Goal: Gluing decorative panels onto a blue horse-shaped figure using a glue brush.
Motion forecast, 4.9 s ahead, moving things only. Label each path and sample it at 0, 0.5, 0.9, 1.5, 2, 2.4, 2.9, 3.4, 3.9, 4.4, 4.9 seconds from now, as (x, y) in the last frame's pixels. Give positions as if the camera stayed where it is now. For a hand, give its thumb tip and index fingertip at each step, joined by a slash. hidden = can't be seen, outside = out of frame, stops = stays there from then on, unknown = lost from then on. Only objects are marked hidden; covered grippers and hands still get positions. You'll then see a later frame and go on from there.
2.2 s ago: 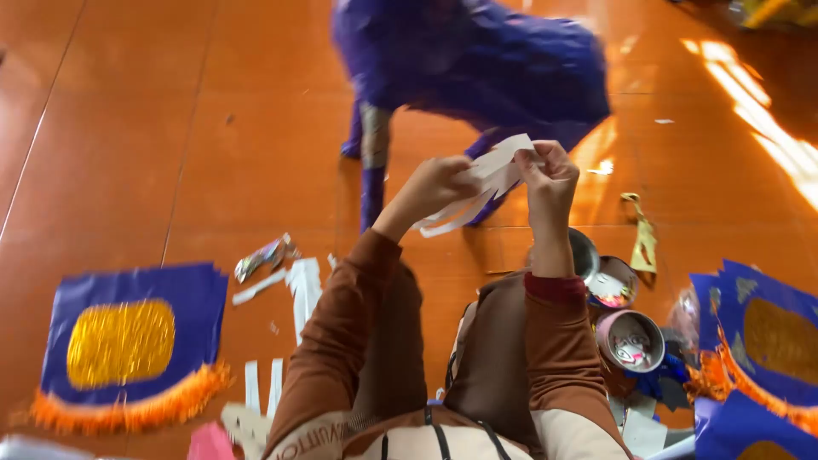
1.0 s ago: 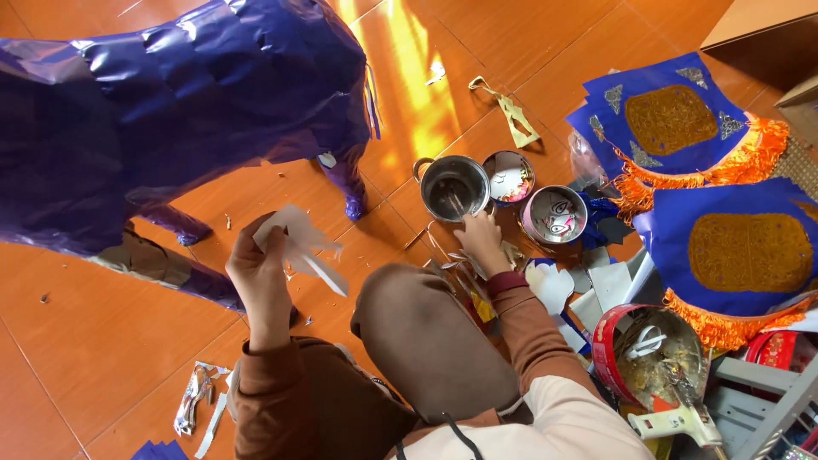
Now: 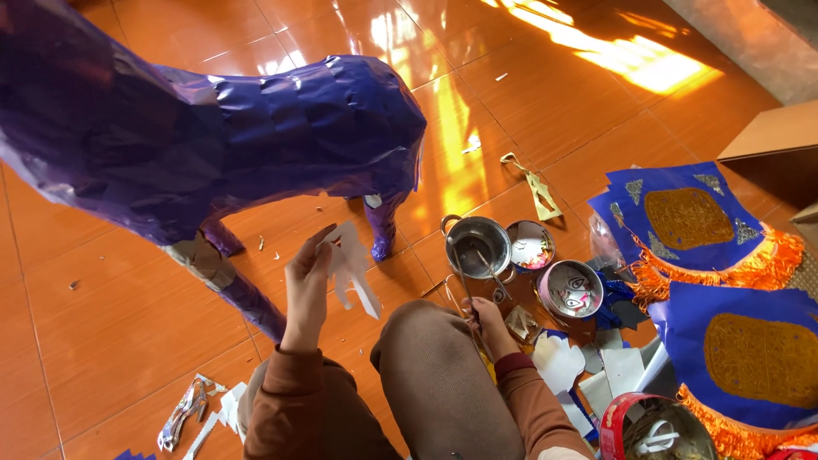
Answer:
white fringed paper tassel: (350, 266) (363, 252) (367, 246) (362, 253) (358, 263) (376, 334) (317, 345) (146, 202) (33, 123) (32, 127) (25, 136)
long thin glue brush: (465, 287) (417, 258) (398, 265) (418, 256) (491, 261) (493, 262) (497, 263) stops
left hand: (324, 247)/(328, 225) (333, 238)/(337, 218) (345, 253)/(338, 215) (342, 257)/(343, 220) (335, 253)/(333, 228) (366, 330)/(367, 269) (273, 358)/(265, 307) outside outside outside outside
right hand: (474, 297)/(463, 299) (442, 282)/(437, 271) (427, 286)/(417, 278) (443, 279)/(437, 271) (485, 275)/(485, 261) (357, 324)/(349, 326) (280, 363)/(278, 361) outside/(18, 152) outside outside outside

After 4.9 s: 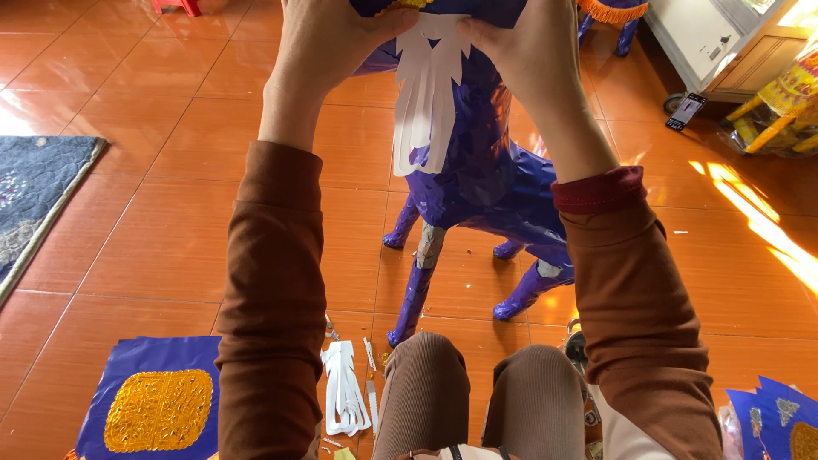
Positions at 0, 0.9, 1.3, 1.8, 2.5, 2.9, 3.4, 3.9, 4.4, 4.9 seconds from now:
white fringed paper tassel: (427, 95) (421, 120) stops
colorful fan-shaped paper ornament with white back: (630, 373) (630, 373) (630, 373) (630, 373) (637, 377) (636, 375) (639, 379) (690, 374) (550, 320) (525, 303)
right hand: (459, 19)/outside (567, 218)/(575, 194) (550, 413)/(556, 415) (636, 397)/(630, 391) (649, 380)/(662, 384) (652, 382)/(657, 384) (660, 380)/(658, 379) (705, 388)/(709, 375) (571, 323)/(563, 323) (566, 342)/(575, 338)

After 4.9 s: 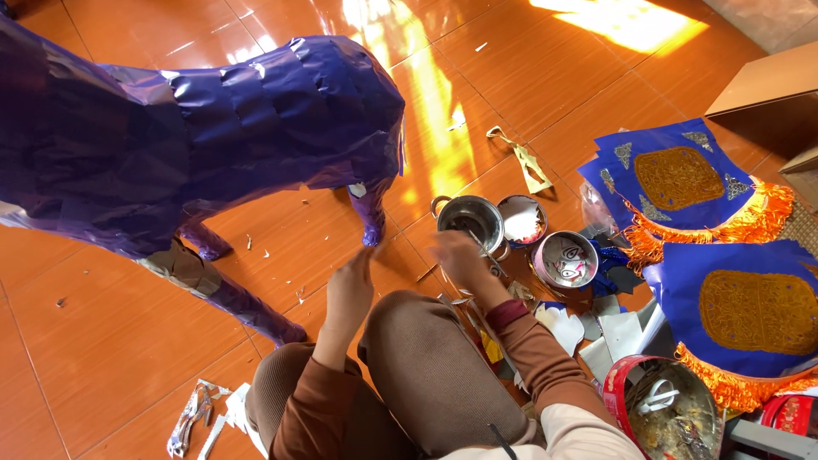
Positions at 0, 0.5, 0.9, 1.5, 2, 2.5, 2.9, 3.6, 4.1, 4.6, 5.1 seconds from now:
long thin glue brush: (483, 250) (476, 245) (461, 280) (435, 252) (415, 260) (519, 211) (548, 186) (422, 266) (398, 282) (415, 277) (418, 264)
colorful fan-shaped paper ornament with white back: (372, 253) (359, 247) (359, 247) (359, 247) (401, 265) (385, 253) (384, 258) (374, 249) (359, 252) (349, 245) (360, 262)
left hand: (365, 267)/(374, 253) (350, 246)/(348, 230) (346, 245)/(341, 229) (364, 275)/(342, 240) (393, 297)/(391, 261) (394, 284)/(365, 253) (379, 287)/(381, 249) (372, 282)/(357, 238) (357, 272)/(349, 235) (324, 252)/(331, 229) (330, 260)/(337, 238)
right hand: (433, 254)/(438, 244) (483, 255)/(482, 254) (460, 289)/(460, 275) (461, 279)/(453, 267) (401, 271)/(411, 252) (501, 207)/(506, 210) (536, 213)/(536, 214) (459, 283)/(444, 270) (447, 294)/(427, 285) (462, 292)/(448, 286) (461, 282)/(450, 274)

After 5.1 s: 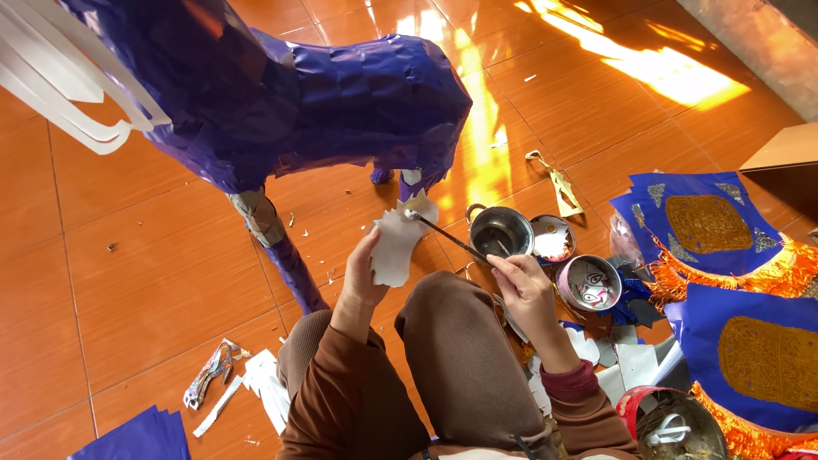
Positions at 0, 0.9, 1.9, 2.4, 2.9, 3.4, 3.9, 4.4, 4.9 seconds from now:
long thin glue brush: (459, 243) (455, 243) (441, 273) (436, 268) (513, 242) (517, 252) (509, 255) (509, 255) hidden
colorful fan-shaped paper ornament with white back: (400, 240) (399, 236) (392, 225) (397, 229) (391, 229) (390, 227) (394, 226) (327, 249) (232, 233)
left hand: (376, 231)/(382, 216) (378, 218)/(382, 202) (367, 215)/(370, 200) (372, 220)/(375, 201) (368, 218)/(368, 201) (367, 213)/(364, 196) (365, 219)/(366, 202) (327, 275)/(283, 227) (232, 262)/(215, 265)
right hand: (493, 269)/(486, 258) (489, 271)/(480, 261) (485, 287)/(472, 279) (478, 284)/(466, 275) (529, 270)/(527, 258) (533, 271)/(527, 261) (430, 252)/(417, 222) (332, 245)/(328, 246) (257, 229)/(264, 221)

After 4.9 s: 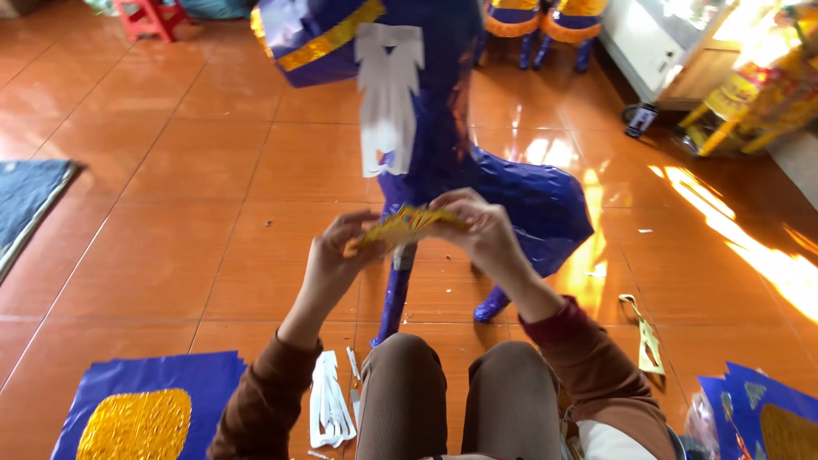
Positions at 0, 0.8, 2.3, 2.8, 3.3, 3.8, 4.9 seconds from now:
colorful fan-shaped paper ornament with white back: (405, 227) (389, 25) (393, 30) (394, 32) (395, 33) (394, 35) hidden
left hand: (393, 248)/(379, 245) (346, 25)/(319, 15) (351, 11)/outside (317, 2)/outside (329, 6)/outside (346, 10)/(328, 4) unknown
right hand: (426, 232)/(433, 228) (448, 34)/(459, 37) (444, 16)/outside (460, 2)/outside (475, 10)/outside (446, 41)/outside (477, 232)/(475, 226)

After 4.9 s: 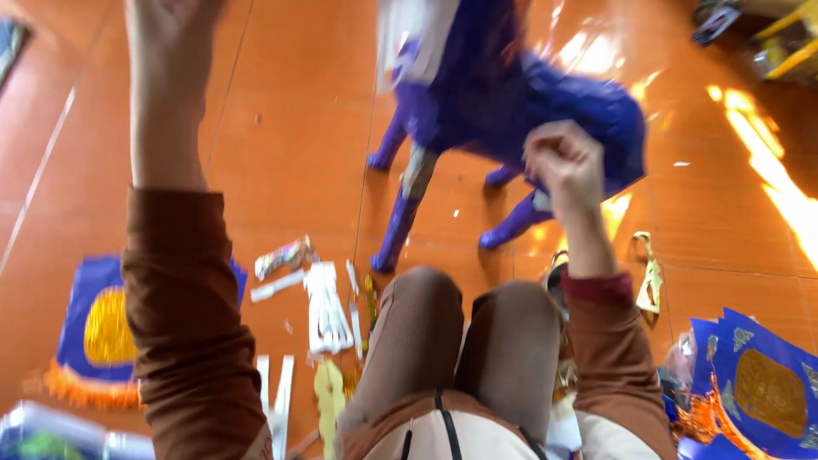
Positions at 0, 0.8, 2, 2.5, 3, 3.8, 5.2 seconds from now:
blue panel with gold center, gold corners and orange fringe: hidden outside outside outside outside (730, 451) (499, 268)
right hand: (533, 148)/(533, 140) (571, 345)/(575, 343) outside outside outside (672, 439)/(683, 399) (658, 224)/(666, 218)

